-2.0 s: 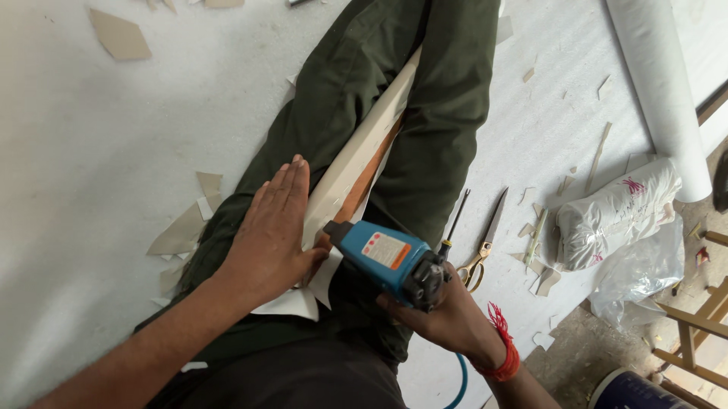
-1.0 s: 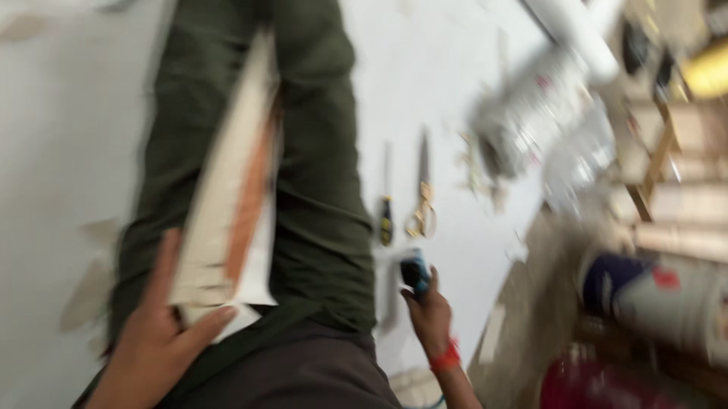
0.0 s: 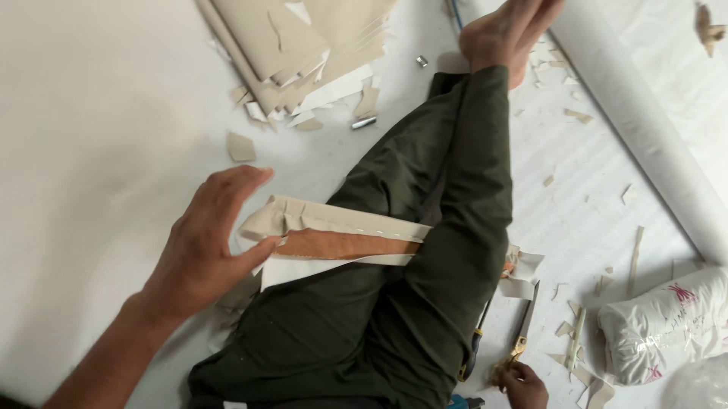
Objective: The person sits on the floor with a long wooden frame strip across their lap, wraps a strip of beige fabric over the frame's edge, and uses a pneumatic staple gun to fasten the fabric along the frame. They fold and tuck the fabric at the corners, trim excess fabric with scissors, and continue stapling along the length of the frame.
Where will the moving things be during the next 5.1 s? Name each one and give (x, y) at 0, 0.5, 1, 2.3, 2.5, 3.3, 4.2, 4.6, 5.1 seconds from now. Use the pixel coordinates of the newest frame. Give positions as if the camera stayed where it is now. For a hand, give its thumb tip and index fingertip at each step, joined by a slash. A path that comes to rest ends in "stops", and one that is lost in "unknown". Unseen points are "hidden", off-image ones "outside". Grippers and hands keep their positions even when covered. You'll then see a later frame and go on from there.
wooden frame strip wrapped in beige fabric: (387, 241) (381, 237) (395, 234) (381, 224) (376, 224) (368, 242) (378, 225) (366, 239) (378, 224)
gold-handled scissors: (520, 343) (539, 320) (419, 260) (401, 240) (401, 240) (388, 232) (393, 240) (385, 232) (383, 237)
left hand: (269, 244)/(262, 178) (302, 246)/(306, 207) (316, 215)/(312, 213) (321, 207)/(311, 195) (300, 246)/(302, 200) (292, 200)/(289, 205) (307, 198)/(306, 196) (305, 204)/(305, 199) (300, 202)/(302, 198)
right hand: (495, 359)/(505, 357) (511, 349)/(508, 352) (417, 290)/(450, 282) (407, 265)/(432, 254) (403, 264)/(428, 252) (396, 250)/(415, 247) (402, 267)/(422, 256) (393, 254)/(413, 246) (388, 258)/(411, 248)

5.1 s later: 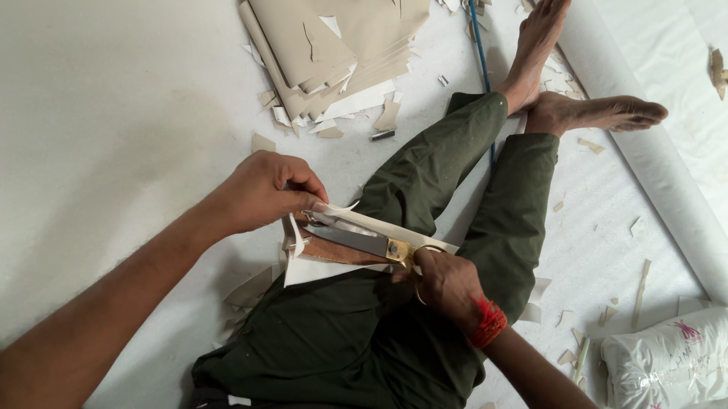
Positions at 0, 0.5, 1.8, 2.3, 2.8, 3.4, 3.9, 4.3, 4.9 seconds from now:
wooden frame strip wrapped in beige fabric: (392, 236) (398, 249) (398, 249) (413, 276) (415, 275) (423, 216) (470, 265) (375, 309) (331, 352)
gold-handled scissors: (394, 250) (396, 250) (522, 380) (513, 401) outside stops
thin beige fabric offcut: (338, 209) (348, 173) hidden hidden hidden hidden hidden hidden hidden
left hand: (318, 208)/(319, 204) (329, 175)/(327, 173) (262, 236)/(258, 217) (319, 251)/(327, 220) (330, 239)/(333, 208) (469, 110)/(503, 96) (435, 265)/(441, 228) (426, 272)/(447, 219) (372, 309)/(410, 273)
right hand: (396, 271)/(420, 263) (404, 276)/(420, 270) (505, 392)/outside (481, 406)/outside outside (419, 246)/(403, 240) (463, 275)/(432, 250) (316, 323)/(302, 332) (429, 282)/(419, 273)

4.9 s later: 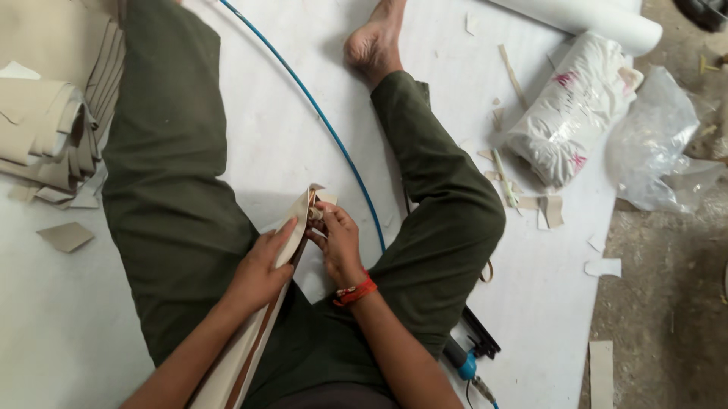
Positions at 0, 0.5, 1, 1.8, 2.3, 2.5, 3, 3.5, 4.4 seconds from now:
wooden frame strip wrapped in beige fabric: (253, 335) (248, 313) (257, 311) (271, 316) (265, 322) (268, 326) (265, 298) (266, 290) (259, 302)
left hand: (289, 269)/(294, 216) (284, 243)/(279, 197) (292, 255)/(302, 212) (309, 239)/(312, 184) (306, 240)/(313, 188) (310, 240)/(316, 188) (294, 168)/(290, 135) (332, 151)/(318, 121) (320, 204)/(324, 169)
right hand: (328, 208)/(316, 207) (321, 213)/(311, 216) (327, 212)/(315, 219) (337, 176)/(319, 184) (332, 179)/(315, 191) (343, 178)/(322, 188) (331, 170)/(310, 183) (332, 169)/(310, 183) (328, 163)/(305, 179)

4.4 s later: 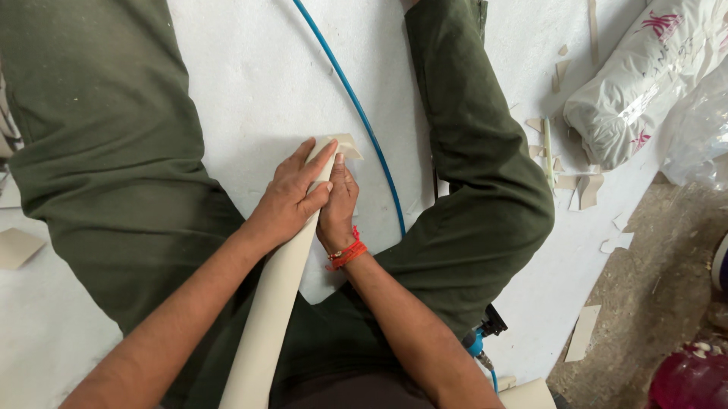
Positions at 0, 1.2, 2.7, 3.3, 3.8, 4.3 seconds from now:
wooden frame strip wrapped in beige fabric: (270, 312) (273, 298) (263, 304) (246, 319) (328, 343) (327, 345)
blue pneumatic staple gun: (482, 333) (482, 333) (482, 333) (482, 333) (482, 333) (508, 314)
left hand: (335, 187)/(339, 140) (327, 125)/(297, 82) (317, 171)/(316, 132) (288, 188)/(277, 135) (383, 268)/(394, 212) (386, 272)/(398, 210)
right hand: (346, 136)/(316, 156) (336, 162)/(307, 181) (325, 161)/(300, 180) (294, 164)/(294, 185) (437, 339)/(467, 314) (468, 325)/(474, 321)

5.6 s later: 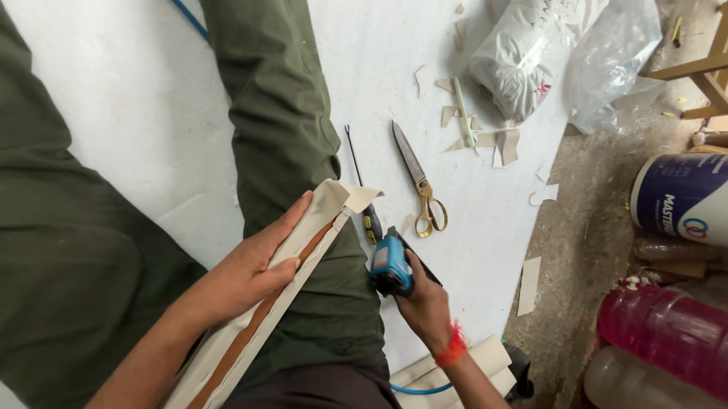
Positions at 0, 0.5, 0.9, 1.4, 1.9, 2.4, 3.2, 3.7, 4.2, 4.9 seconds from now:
wooden frame strip wrapped in beige fabric: (248, 329) (242, 337) (243, 334) (245, 335) (239, 326) (245, 324) (246, 324) (245, 326) (224, 348) (225, 342)
blue pneumatic staple gun: (394, 266) (406, 274) (406, 274) (406, 274) (406, 274) (387, 271) (362, 271) (361, 270) (397, 273) (399, 270)
left hand: (296, 264)/(306, 193) (291, 264)/(299, 192) (296, 261)/(296, 203) (303, 252)/(307, 189) (309, 212)/(313, 172) (315, 213)/(320, 180) (315, 214)/(322, 184) (314, 212)/(319, 182) (278, 259)/(286, 213) (273, 263)/(271, 254)
right hand: (389, 284)/(405, 246) (317, 227)/(324, 206) (316, 220)/(321, 204) (319, 218)/(322, 204) (315, 214)/(313, 207) (377, 302)/(409, 257) (367, 297)/(361, 268) (368, 296)/(369, 275) (397, 294)/(417, 251) (301, 266)/(300, 247)

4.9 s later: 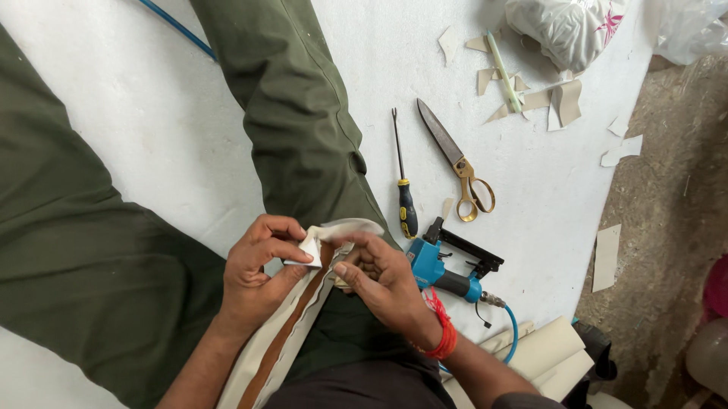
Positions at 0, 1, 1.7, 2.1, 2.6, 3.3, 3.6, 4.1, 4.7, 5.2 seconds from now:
wooden frame strip wrapped in beige fabric: (273, 347) (282, 350) (271, 350) (271, 349) (270, 351) (277, 350) (307, 319) (297, 330) (297, 335) (305, 332)
left hand: (311, 266)/(307, 259) (317, 269)/(316, 230) (309, 256)/(314, 246) (312, 257)/(312, 240) (314, 255)/(310, 250) (316, 277)/(298, 213) (309, 283)/(301, 236) (309, 278)/(300, 238) (312, 282)/(308, 245) (322, 284)/(306, 248)
right hand: (338, 268)/(335, 247) (320, 271)/(325, 263) (308, 270)/(314, 251) (305, 272)/(312, 253) (306, 291)/(323, 262) (322, 265)/(334, 265) (320, 271)/(331, 262) (329, 268)/(337, 277) (323, 256)/(321, 261) (333, 269)/(340, 276)

